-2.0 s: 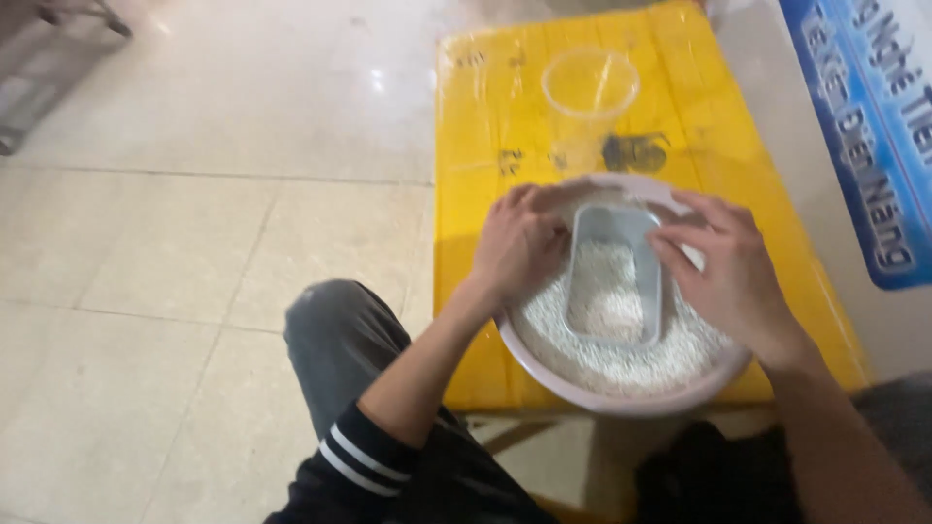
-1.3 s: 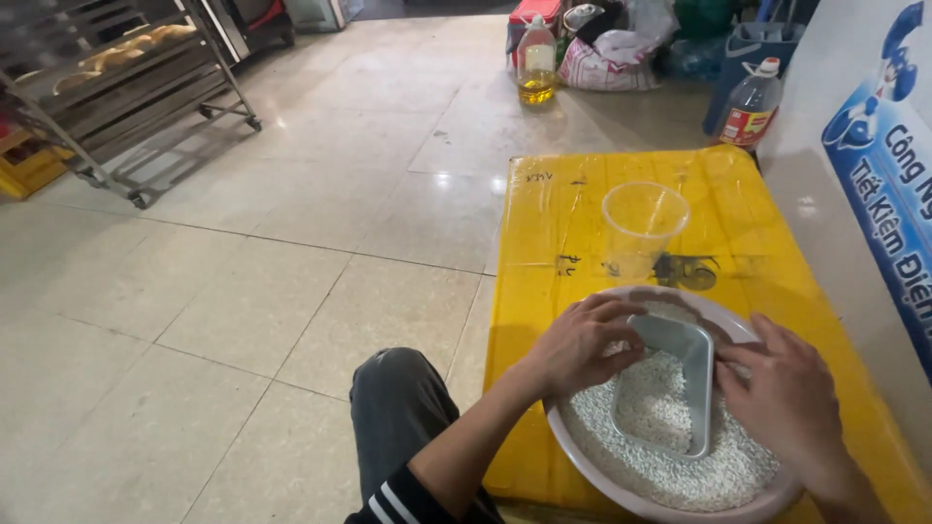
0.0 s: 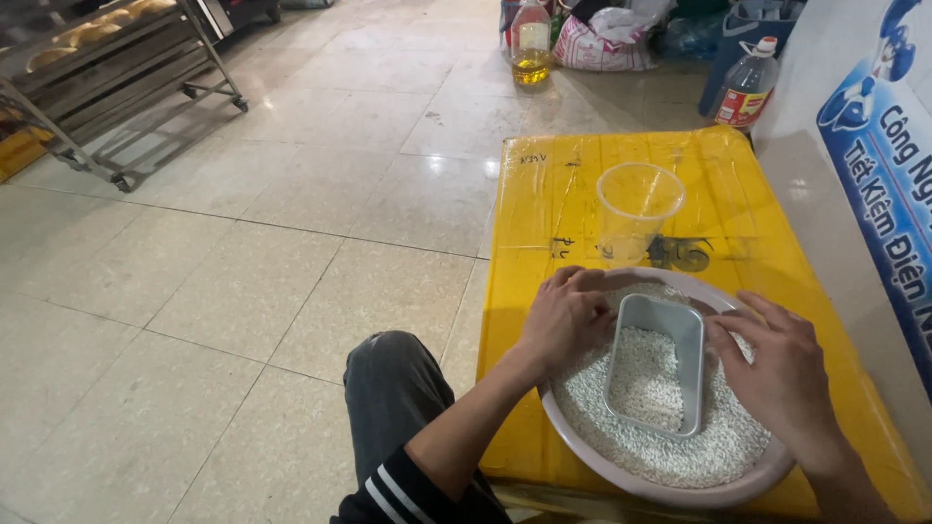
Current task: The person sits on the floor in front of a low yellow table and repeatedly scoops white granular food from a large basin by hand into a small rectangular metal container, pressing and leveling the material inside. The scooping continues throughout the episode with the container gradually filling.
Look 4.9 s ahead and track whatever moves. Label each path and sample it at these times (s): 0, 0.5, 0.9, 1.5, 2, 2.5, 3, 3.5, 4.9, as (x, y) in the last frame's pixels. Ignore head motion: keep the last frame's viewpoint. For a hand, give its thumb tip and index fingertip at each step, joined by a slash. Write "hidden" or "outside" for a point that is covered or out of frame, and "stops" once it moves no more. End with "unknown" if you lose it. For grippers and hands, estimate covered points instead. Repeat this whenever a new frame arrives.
left hand: (615, 319)/(609, 320) (623, 310)/(617, 308) (630, 328)/(638, 318) (611, 322)/(611, 325) (610, 319)/(610, 324) (617, 308)/(618, 310) (626, 318)/(629, 312) (616, 323)/(613, 320) (640, 345)/(636, 338)
right hand: (710, 337)/(716, 315) (712, 339)/(715, 327) (706, 355)/(708, 341) (692, 350)/(699, 335) (688, 349)/(685, 329) (710, 344)/(714, 330) (706, 351)/(710, 336) (720, 333)/(736, 325) (707, 361)/(708, 335)

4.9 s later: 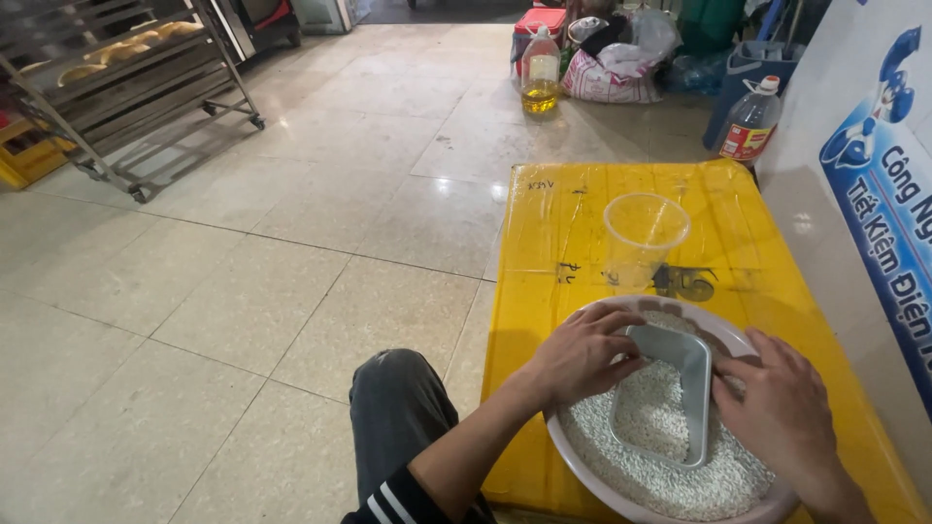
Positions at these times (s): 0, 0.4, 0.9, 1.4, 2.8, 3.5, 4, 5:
left hand: (645, 369)/(641, 362) (619, 346)/(607, 348) (618, 343)/(612, 346) (635, 343)/(632, 341) (629, 339)/(625, 348) (650, 375)/(643, 367) (650, 368)/(653, 361) (627, 340)/(623, 346)
right hand: (711, 388)/(712, 362) (720, 370)/(735, 364) (707, 373)/(719, 367) (700, 363)/(708, 366) (724, 367)/(741, 371) (729, 360)/(737, 352) (720, 391)/(724, 367) (704, 385)/(710, 366)

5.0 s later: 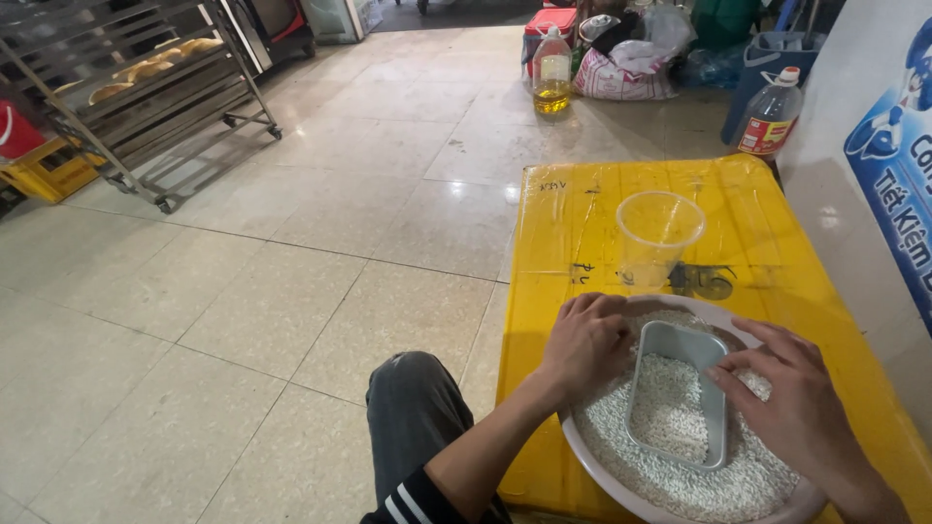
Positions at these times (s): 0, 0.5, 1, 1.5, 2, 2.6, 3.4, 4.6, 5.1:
left hand: (635, 337)/(631, 344) (656, 376)/(650, 369) (631, 341)/(626, 356) (636, 347)/(631, 350) (654, 350)/(647, 346) (632, 339)/(631, 334) (625, 343)/(621, 339) (624, 351)/(624, 347) (627, 353)/(628, 351)
right hand: (714, 382)/(721, 363) (729, 366)/(729, 357) (734, 379)/(737, 366) (713, 377)/(719, 364) (740, 356)/(749, 357) (741, 365)/(745, 361) (732, 361)/(729, 357) (733, 366)/(745, 363) (697, 379)/(716, 380)

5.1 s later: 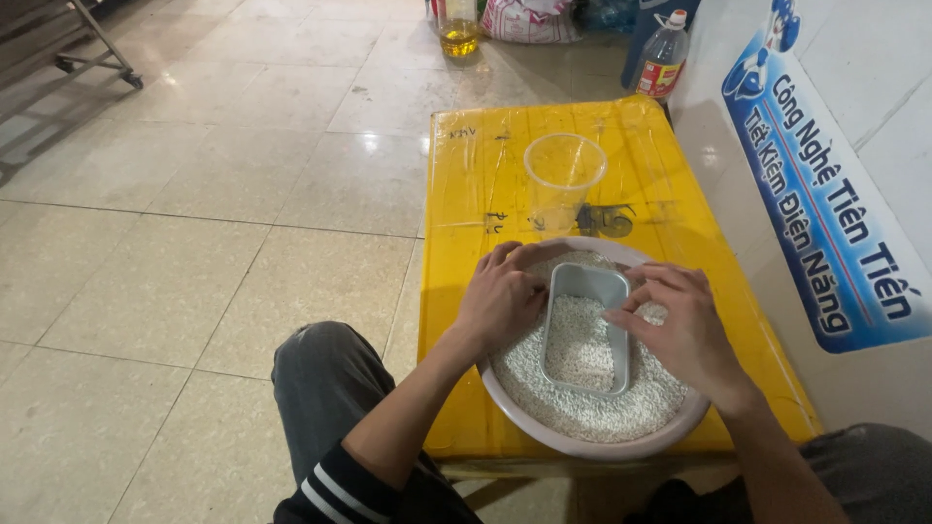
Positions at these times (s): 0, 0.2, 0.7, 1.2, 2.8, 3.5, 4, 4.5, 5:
left hand: (545, 295)/(546, 293) (546, 300)/(543, 291) (555, 278)/(549, 276) (571, 297)/(565, 294) (549, 290)/(542, 298) (574, 322)/(573, 308) (546, 297)/(533, 318) (545, 288)/(541, 301) (566, 304)/(565, 299)
right hand: (608, 312)/(624, 311) (611, 318)/(632, 311) (634, 286)/(646, 292) (641, 296)/(649, 293) unknown

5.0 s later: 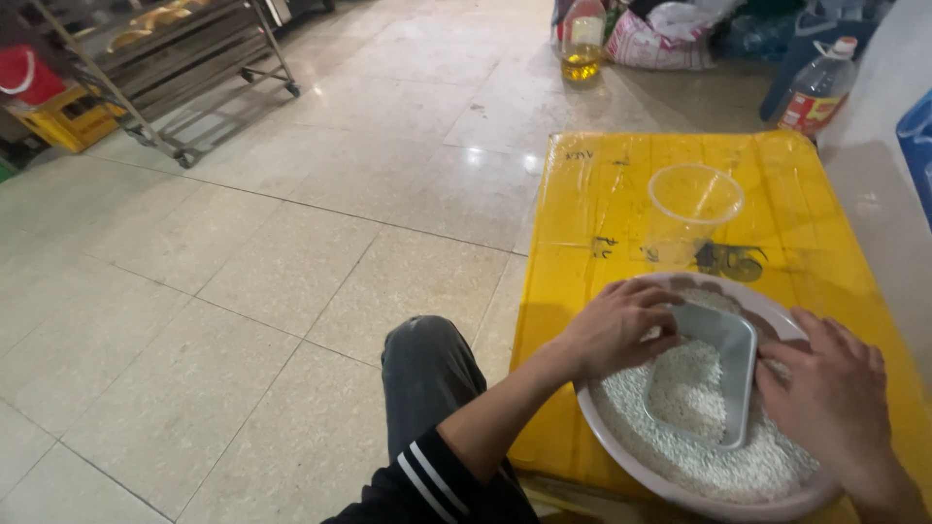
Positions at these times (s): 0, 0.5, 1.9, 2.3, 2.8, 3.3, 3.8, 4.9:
left hand: (678, 343)/(677, 338) (666, 323)/(658, 335) (667, 329)/(655, 349) (657, 327)/(655, 334) (686, 347)/(686, 336) (685, 357)/(689, 345) (664, 322)/(661, 325) (663, 324)/(658, 321)
right hand: (755, 371)/(758, 349) (771, 348)/(789, 349) (766, 355)/(780, 346) (766, 348)/(782, 347) (755, 353)/(764, 338) (757, 370)/(760, 351) (766, 351)/(774, 347) (767, 340)/(778, 338)

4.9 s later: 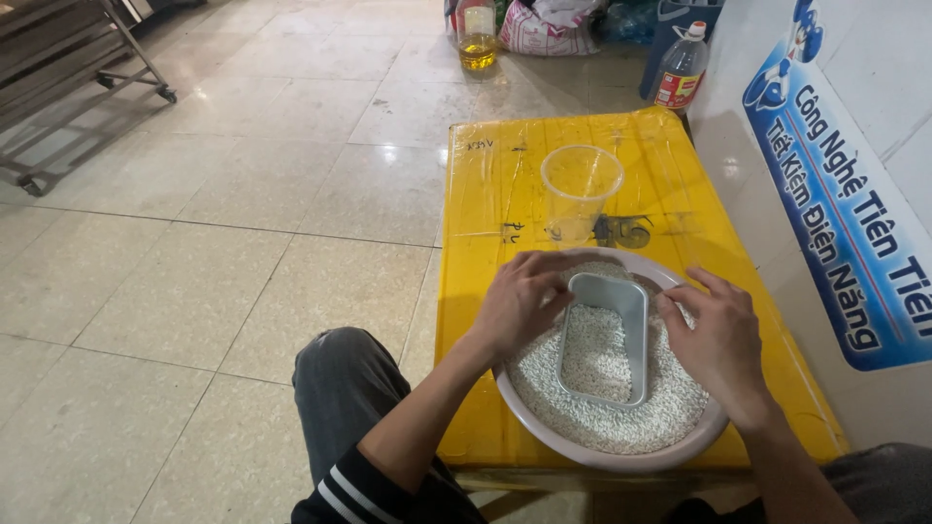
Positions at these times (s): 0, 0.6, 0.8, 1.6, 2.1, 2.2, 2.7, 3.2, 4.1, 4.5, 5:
left hand: (570, 297)/(566, 295) (583, 315)/(581, 312) (576, 300)/(580, 291) (561, 299)/(562, 297) (576, 299)/(574, 294) (583, 311)/(581, 306) (568, 292)/(565, 290) (561, 303)/(561, 312) (586, 318)/(582, 309) (587, 315)/(588, 304) (560, 308)/(551, 325)
right hand: (659, 298)/(668, 294) (654, 321)/(659, 311) (656, 325)/(658, 314) (638, 314)/(639, 309) (654, 323)/(650, 303) (651, 327)/(646, 311) (654, 319)/(658, 305) (632, 329)/(637, 316) (656, 312)/(662, 298) (651, 331)/(652, 315) (656, 322)/(665, 309)

